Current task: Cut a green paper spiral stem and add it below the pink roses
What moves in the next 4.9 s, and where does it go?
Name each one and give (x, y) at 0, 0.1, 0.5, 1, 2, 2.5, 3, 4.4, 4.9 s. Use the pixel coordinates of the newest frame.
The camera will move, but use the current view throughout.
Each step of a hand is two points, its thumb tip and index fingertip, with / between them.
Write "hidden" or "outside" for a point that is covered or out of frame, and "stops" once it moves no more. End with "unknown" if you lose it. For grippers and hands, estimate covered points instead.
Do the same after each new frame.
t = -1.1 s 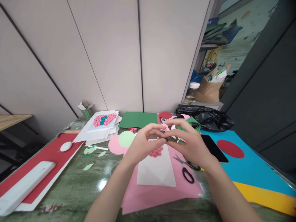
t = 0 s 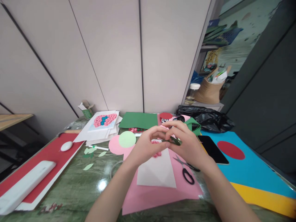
small green paper piece: (172, 140) (172, 141) (172, 140) (171, 139) (168, 139) (169, 138) (167, 138) (164, 133) (165, 134)
left hand: (169, 144)/(170, 134) (169, 144)/(170, 133) (169, 145)/(169, 135) (168, 144)/(169, 134) (166, 141)/(168, 131) (166, 140)/(167, 131) (166, 140)/(167, 130) (165, 135)/(163, 128) (168, 138)/(163, 130)
right hand: (167, 140)/(168, 142) (167, 140)/(167, 141) (169, 143)/(162, 144) (169, 139)/(168, 142) (166, 140)/(162, 141) (167, 139)/(163, 140) (167, 138)/(163, 139) (169, 138)/(170, 135) (169, 136)/(169, 134)

